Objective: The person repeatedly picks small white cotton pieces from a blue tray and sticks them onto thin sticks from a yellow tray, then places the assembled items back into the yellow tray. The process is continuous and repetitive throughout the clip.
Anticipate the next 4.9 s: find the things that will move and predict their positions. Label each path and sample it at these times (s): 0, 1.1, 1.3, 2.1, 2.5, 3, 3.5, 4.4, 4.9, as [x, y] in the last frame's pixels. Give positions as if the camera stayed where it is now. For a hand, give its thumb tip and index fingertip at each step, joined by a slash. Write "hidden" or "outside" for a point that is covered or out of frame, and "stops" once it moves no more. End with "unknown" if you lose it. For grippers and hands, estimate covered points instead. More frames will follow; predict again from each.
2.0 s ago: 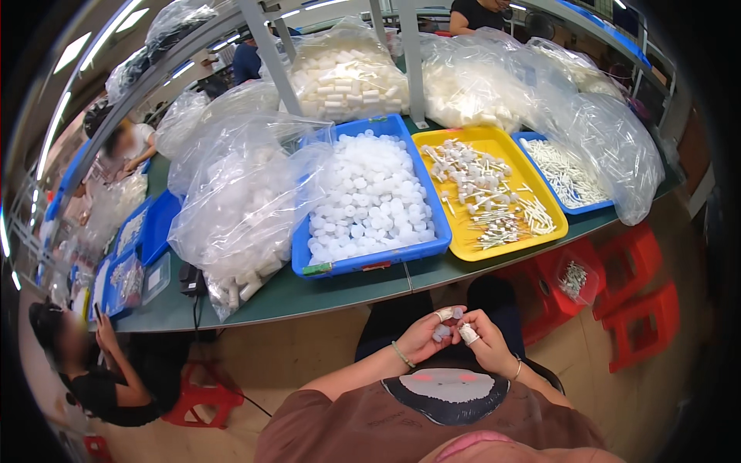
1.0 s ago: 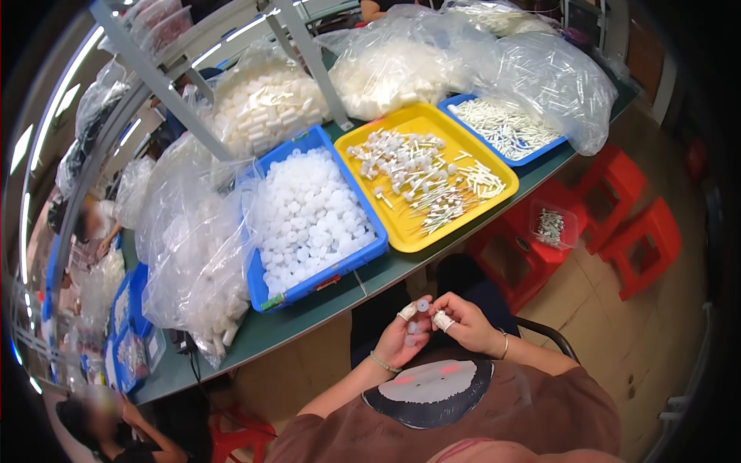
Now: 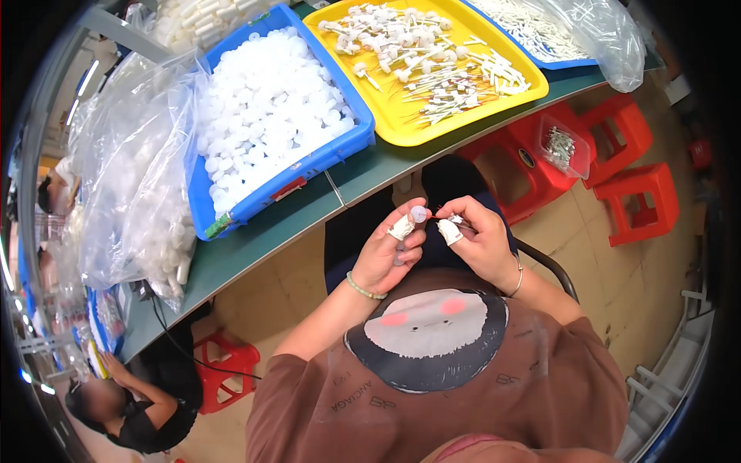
translucent white round cap: [418, 214] [412, 206] [414, 205] [418, 212] [418, 212] [415, 223] [409, 215] [403, 212] [399, 207]
thin white stick with red wires: [441, 219] [436, 212] [434, 215] hidden hidden [429, 215] [432, 214] [428, 218] [425, 208]
left hand: [405, 217]/[419, 200] [406, 212]/[412, 197] [408, 213]/[411, 196] [416, 221]/[420, 207] [417, 217]/[420, 205] [413, 231]/[415, 218] [406, 216]/[410, 207] [397, 218]/[403, 210] [393, 212]/[397, 202]
right hand: [445, 228]/[444, 215] [440, 223]/[439, 207] [439, 224]/[438, 208] [432, 225]/[432, 221] [441, 219]/[443, 210] [434, 230]/[434, 226] [455, 203]/[448, 192] [500, 57]/[495, 47] [493, 119]/[479, 107]

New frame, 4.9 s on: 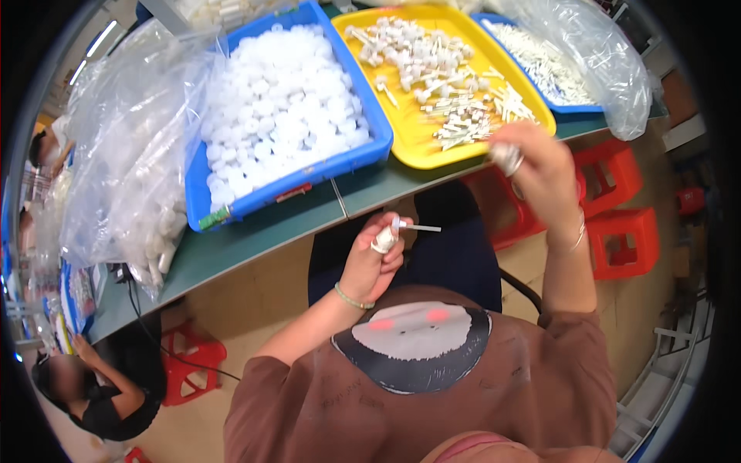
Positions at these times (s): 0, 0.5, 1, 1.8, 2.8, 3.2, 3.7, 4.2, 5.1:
translucent white round cap: [397, 223] [394, 223] [394, 222] [409, 243] hidden hidden hidden hidden hidden
thin white stick with red wires: [423, 228] [417, 226] [416, 226] [420, 246] hidden hidden hidden hidden hidden
translucent white round cap: hidden hidden hidden hidden [408, 229] [404, 228] [410, 232] [406, 232] [406, 246]
thin white stick with red wires: hidden hidden hidden [433, 271] [429, 236] [420, 239] [430, 237] hidden hidden
left hand: [391, 228]/[395, 218] [388, 230]/[391, 217] [389, 232]/[390, 218] [407, 254]/[405, 240] [395, 231]/[412, 220] [390, 235]/[401, 219] [398, 237]/[408, 223] [397, 238]/[401, 224] [399, 248]/[405, 237]
right hand: [504, 153]/[493, 140] [448, 236]/[438, 221] [445, 239]/[437, 224] [435, 256]/[438, 253] [435, 247]/[436, 234] [428, 245]/[433, 234] [429, 245]/[434, 237] [429, 245]/[434, 237] [420, 254]/[416, 256]

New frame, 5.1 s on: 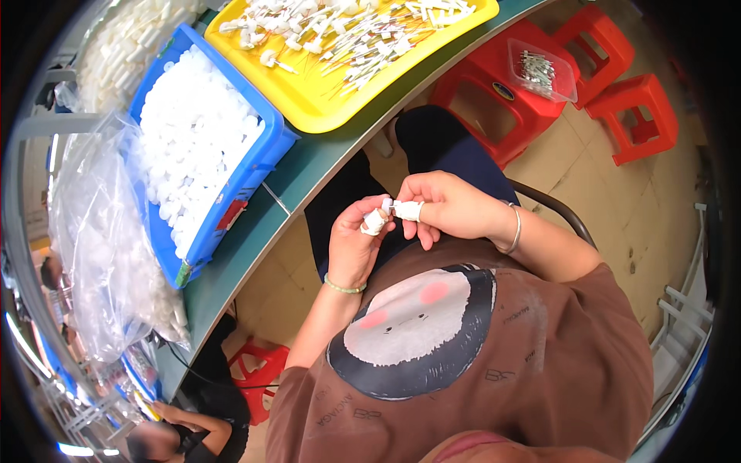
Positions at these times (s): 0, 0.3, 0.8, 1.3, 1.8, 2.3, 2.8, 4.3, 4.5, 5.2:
translucent white round cap: [388, 205] [381, 204] [373, 196] [357, 204] [356, 196] [360, 196] [371, 194] hidden hidden hidden
thin white stick with red wires: hidden hidden [396, 194] [382, 205] [384, 193] [383, 194] [383, 194] hidden hidden hidden
thin white stick with red wires: hidden hidden hidden hidden hidden hidden hidden hidden outside [420, 210]
left hand: [381, 211]/[384, 196] [378, 208]/[379, 196] [357, 202]/[369, 190] [337, 212]/[350, 195] [338, 206]/[351, 191] [344, 207]/[353, 194] [361, 203]/[365, 187] [372, 200]/[379, 179] [370, 200]/[378, 179] [356, 206]/[366, 194]
right hand: [403, 210]/[401, 213] [403, 214]/[405, 204] outside outside [420, 184]/[410, 174] [415, 197]/[400, 189] [405, 197]/[390, 192] [417, 13]/[395, 12] outside [401, 215]/[401, 199]

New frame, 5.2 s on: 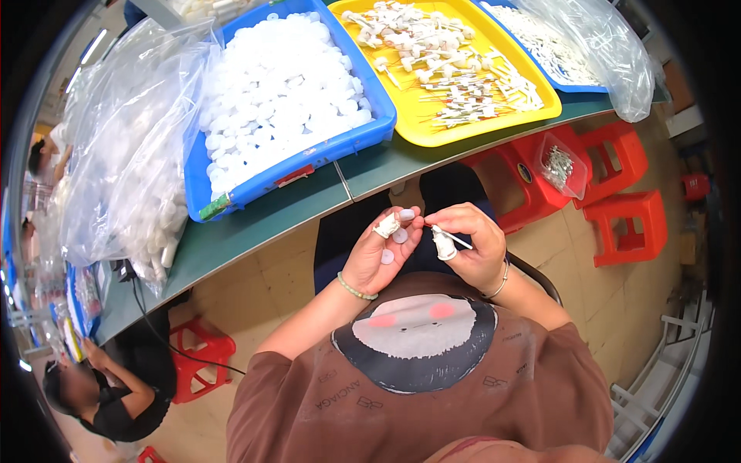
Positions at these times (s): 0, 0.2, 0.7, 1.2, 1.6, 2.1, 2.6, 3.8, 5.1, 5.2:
thin white stick with red wires: [454, 238] [447, 242] [443, 234] [433, 219] [424, 225] [422, 225] [420, 229] [419, 216] hidden hidden
left hand: [392, 218]/[402, 212] [391, 218]/[400, 213] [391, 217]/[404, 210] [395, 220]/[405, 207] [398, 220]/[401, 207] [397, 223]/[403, 213] [398, 225]/[405, 216] [387, 219]/[393, 205] [400, 231]/[410, 208] [396, 233]/[404, 210]
right hand: [434, 238]/[444, 223] [430, 239]/[440, 226] [429, 232]/[438, 220] [422, 225]/[422, 213] [423, 232]/[427, 223] [418, 229]/[421, 226] [418, 243]/[426, 226] [469, 217]/[461, 201] [473, 40]/[460, 20] [491, 57]/[477, 44]

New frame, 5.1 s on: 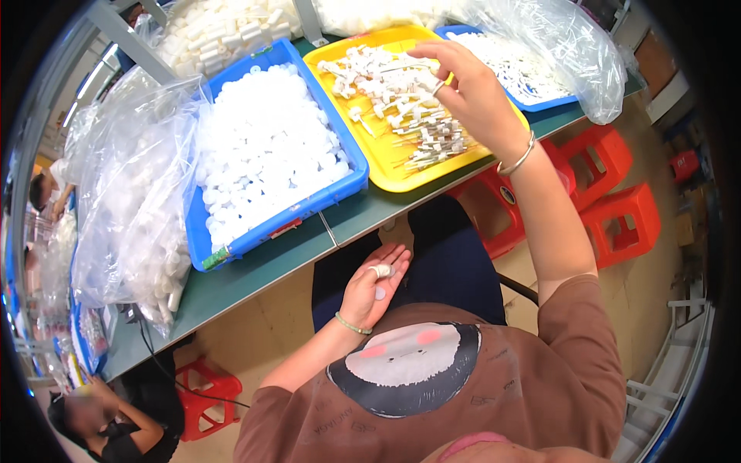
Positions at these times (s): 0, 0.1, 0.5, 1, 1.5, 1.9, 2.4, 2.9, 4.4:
translucent white round cap: hidden [384, 270] [392, 259] [395, 253] [390, 253] [387, 252] [395, 256] [399, 258] [387, 256]
thin white stick with red wires: hidden hidden [459, 121] [428, 231] [421, 242] [416, 249] [410, 258] stops
right hand: [434, 82]/[420, 64] [454, 94]/[440, 83] [457, 126]/[453, 121] [445, 240]/[428, 222] [427, 266]/[407, 246] [423, 273]/[406, 252] [411, 268]/[407, 250] [413, 266]/[417, 259] [489, 108]/[488, 104]

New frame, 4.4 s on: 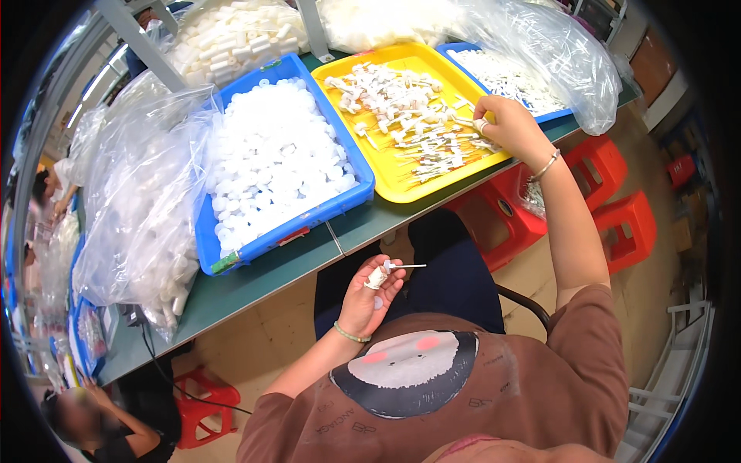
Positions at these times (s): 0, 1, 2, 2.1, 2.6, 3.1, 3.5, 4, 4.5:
translucent white round cap: [377, 302] [376, 301] hidden hidden hidden hidden [395, 278] [392, 268] [397, 268]
thin white stick with red wires: hidden hidden hidden hidden hidden hidden hidden [427, 257] [411, 276]
right hand: [486, 123]/[485, 119] [433, 270]/[425, 258] [417, 268]/[416, 249] [417, 264]/[415, 249] [419, 274]/[419, 260] [450, 139]/[439, 126] [451, 151]/[438, 143] [421, 268]/[418, 256] [411, 284]/[414, 271]

